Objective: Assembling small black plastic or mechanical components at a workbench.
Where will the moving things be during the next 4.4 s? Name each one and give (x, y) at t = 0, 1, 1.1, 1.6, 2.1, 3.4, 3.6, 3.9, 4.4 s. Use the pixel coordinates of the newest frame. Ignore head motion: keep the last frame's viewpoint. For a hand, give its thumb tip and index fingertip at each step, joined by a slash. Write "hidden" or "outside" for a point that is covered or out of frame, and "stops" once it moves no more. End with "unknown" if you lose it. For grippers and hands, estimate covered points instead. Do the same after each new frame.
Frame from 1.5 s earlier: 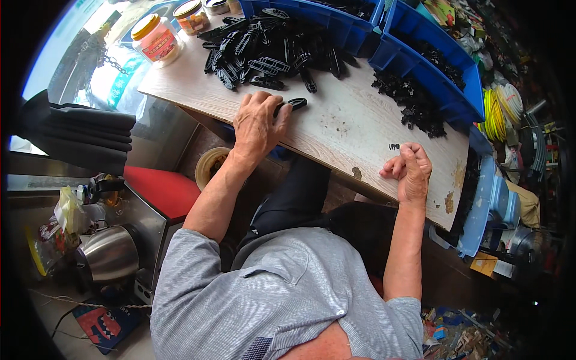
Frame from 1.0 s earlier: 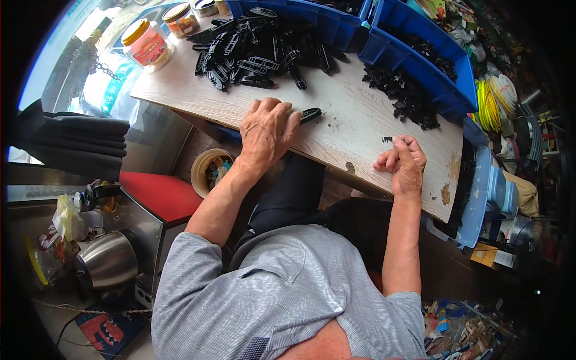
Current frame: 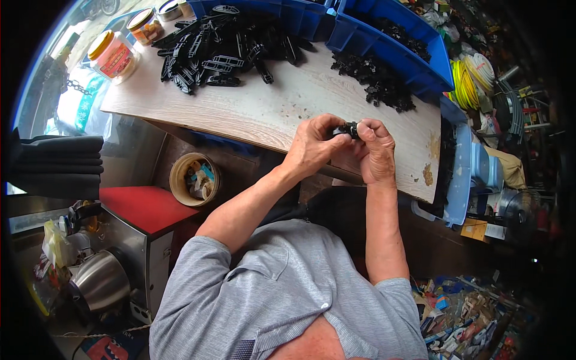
black oblong plastic housing: (344, 130) (359, 134) (372, 132) hidden hidden hidden hidden hidden hidden
black oblong plastic housing: (224, 81) (224, 81) (224, 81) (224, 81) (224, 81) (289, 107) (292, 109) (326, 124) (342, 129)
left hand: (348, 136)/(345, 128) (354, 119)/(353, 120) (359, 103)/(358, 96) (368, 95)/(371, 93) (360, 133)/(365, 124) (286, 123)/(285, 113) (284, 117)/(283, 104) (321, 132)/(320, 118) (351, 132)/(351, 127)
right hand: (361, 127)/(362, 124) (369, 129)/(369, 143) (389, 131)/(384, 142) (443, 146)/(435, 153) (378, 124)/(376, 126) (373, 127)/(369, 126) (370, 125)/(367, 124) (365, 125)/(361, 120) (361, 128)/(360, 123)

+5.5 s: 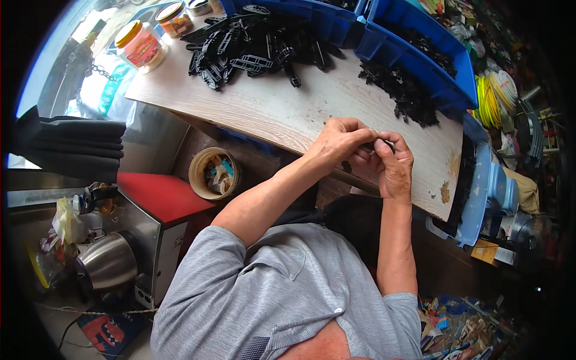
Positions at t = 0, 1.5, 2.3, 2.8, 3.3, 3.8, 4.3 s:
black oblong plastic housing: (292, 75) (292, 75) (292, 75) (292, 75) (299, 83) (307, 91) (320, 99)
left hand: (373, 131)/(371, 138) (394, 113)/(394, 110) (388, 139)/(395, 132) (383, 129)/(383, 130) (309, 97)/(307, 81) (307, 109)/(304, 98) (305, 108)/(313, 93)
right hand: (380, 142)/(381, 135) (467, 165)/(456, 170) (401, 134)/(398, 135) (392, 138)/(393, 132) (398, 139)/(397, 138) stops

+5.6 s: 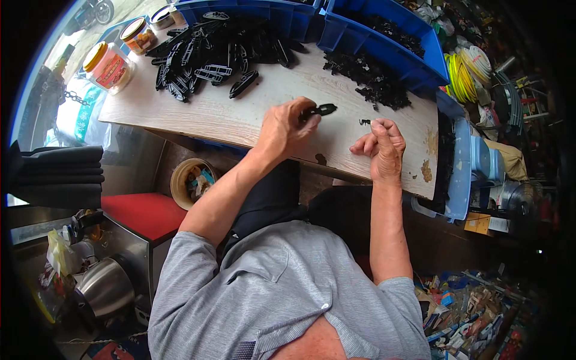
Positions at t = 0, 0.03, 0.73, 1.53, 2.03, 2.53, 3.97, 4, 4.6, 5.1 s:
black oblong plastic housing: (320, 111) (324, 113) (358, 129) (369, 127) hidden hidden hidden hidden hidden hidden
black oblong plastic housing: (243, 85) (243, 85) (243, 85) (243, 85) (243, 85) (243, 85) (297, 100) (302, 101) (318, 105) (317, 99)
left hand: (314, 118)/(312, 108) (317, 120)/(315, 109) (357, 123)/(357, 126) (358, 107)/(352, 95) (353, 96)/(356, 91) (365, 116)/(365, 120) (287, 102)/(288, 97) (291, 104)/(294, 98) (311, 112)/(321, 100) (319, 116)/(319, 108)
right hand: (375, 124)/(373, 123) (375, 124)/(373, 122) (369, 128)/(370, 124) (384, 126)/(379, 140) (433, 130)/(425, 134) (375, 120)/(372, 120) (375, 122)/(374, 123) stops

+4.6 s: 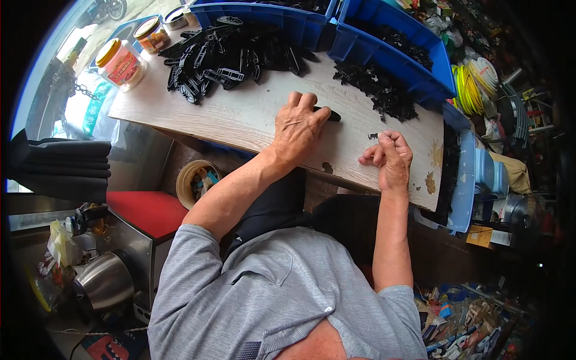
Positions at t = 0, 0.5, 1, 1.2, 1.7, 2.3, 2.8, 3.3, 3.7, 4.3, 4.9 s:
black oblong plastic housing: (326, 113) (325, 108) (311, 114) (337, 128) (357, 139) (364, 142) (398, 136) hidden hidden hidden hidden
small black clip: hidden hidden hidden hidden hidden hidden hidden hidden hidden (365, 121) (349, 133)
left hand: (319, 120)/(329, 108) (327, 124)/(327, 116) (306, 122)/(305, 114) (336, 133)/(334, 121) (367, 145)/(366, 140) (360, 133)/(361, 136) (249, 93)/(254, 77) (253, 90)/(256, 73) (311, 106)/(314, 97) (352, 123)/(344, 116) (346, 124)/(349, 127)
right hand: (383, 134)/(381, 135) (384, 134)/(383, 133) (384, 134)/(383, 136) (379, 131)/(377, 131) (378, 137)/(378, 134) (371, 133)/(367, 144) (413, 138)/(403, 156) (416, 131)/(413, 137) (385, 117)/(387, 121) (370, 129)/(371, 129) (352, 138)/(357, 131)

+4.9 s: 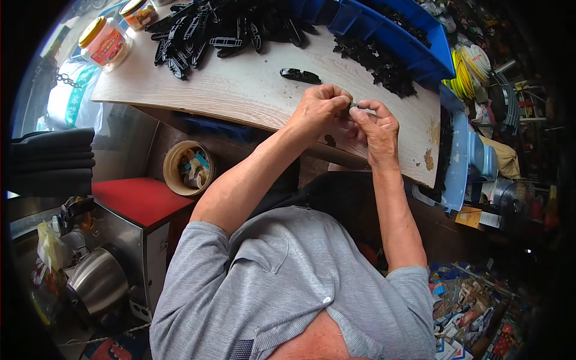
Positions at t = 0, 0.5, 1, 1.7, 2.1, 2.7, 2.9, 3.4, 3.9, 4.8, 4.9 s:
black oblong plastic housing: (300, 76) (298, 76) (316, 92) (346, 116) (347, 115) (405, 113) hidden hidden hidden hidden hidden
left hand: (349, 97)/(351, 101) (311, 84)/(299, 76) (307, 102)/(310, 88) (347, 110)/(346, 113) (341, 109)/(341, 111) (246, 57)/(256, 34) (237, 49)/(248, 34) (282, 81)/(287, 68) (287, 80)/(287, 68) (360, 99)/(360, 100) (357, 97)/(357, 100)
right hand: (355, 111)/(359, 105) (361, 110)/(363, 107) (362, 109)/(362, 105) (357, 112)/(358, 106) (354, 111)/(353, 121) (417, 118)/(407, 131) (440, 124)/(429, 130) (389, 92)/(390, 100) (377, 82)/(381, 87) (378, 104)/(369, 110) (375, 103)/(368, 106)

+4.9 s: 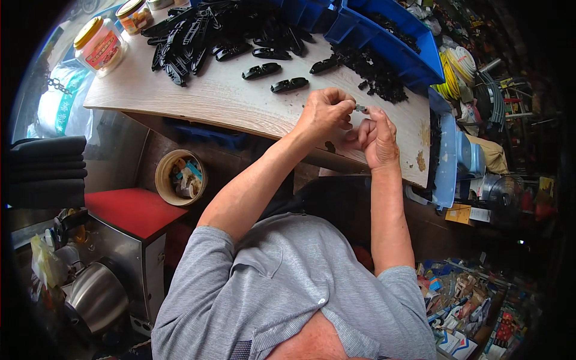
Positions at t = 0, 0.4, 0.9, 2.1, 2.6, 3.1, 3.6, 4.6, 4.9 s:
black oblong plastic housing: (290, 85) (290, 85) (298, 95) (343, 116) (350, 116) (351, 123) (380, 119) hidden hidden
left hand: (355, 104)/(354, 106) (332, 102)/(324, 91) (308, 100)/(298, 88) (354, 118)/(352, 115) (348, 110)/(346, 114) (347, 117)/(346, 119) (358, 97)/(351, 91) (354, 119)/(358, 112) (345, 88)/(344, 79)
right hand: (371, 110)/(364, 112) (364, 114)/(362, 113) (364, 113)/(363, 113) (363, 115)/(361, 112) (361, 112)/(355, 114) (355, 116)/(353, 128) (397, 118)/(391, 132) (371, 116)/(367, 113) (373, 118)/(370, 119)

